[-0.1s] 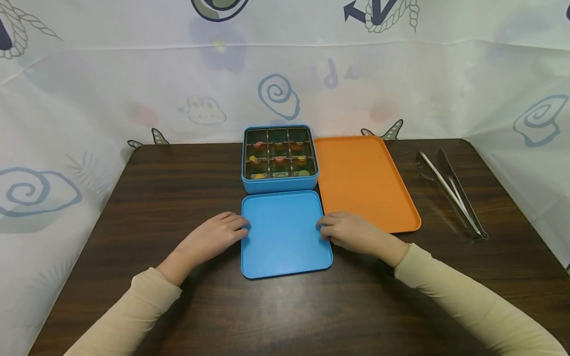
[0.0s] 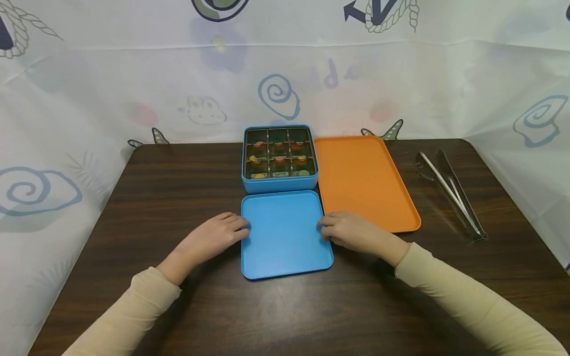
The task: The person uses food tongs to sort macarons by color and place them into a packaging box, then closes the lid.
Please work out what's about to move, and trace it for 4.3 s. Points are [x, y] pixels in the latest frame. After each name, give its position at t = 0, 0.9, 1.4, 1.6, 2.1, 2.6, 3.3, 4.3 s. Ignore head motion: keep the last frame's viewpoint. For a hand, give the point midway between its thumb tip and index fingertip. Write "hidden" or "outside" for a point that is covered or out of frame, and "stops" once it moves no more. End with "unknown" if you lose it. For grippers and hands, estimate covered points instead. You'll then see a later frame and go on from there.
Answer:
blue square box lid: [285, 235] [292, 213] [296, 179] [293, 168] [290, 148] [286, 131] [283, 131] [283, 149]
left hand: [235, 235] [230, 213] [235, 185] [236, 177] [236, 159] [237, 142] [243, 154] [249, 168]
right hand: [320, 241] [326, 211] [328, 182] [328, 173] [326, 151] [319, 144] [311, 150] [304, 160]

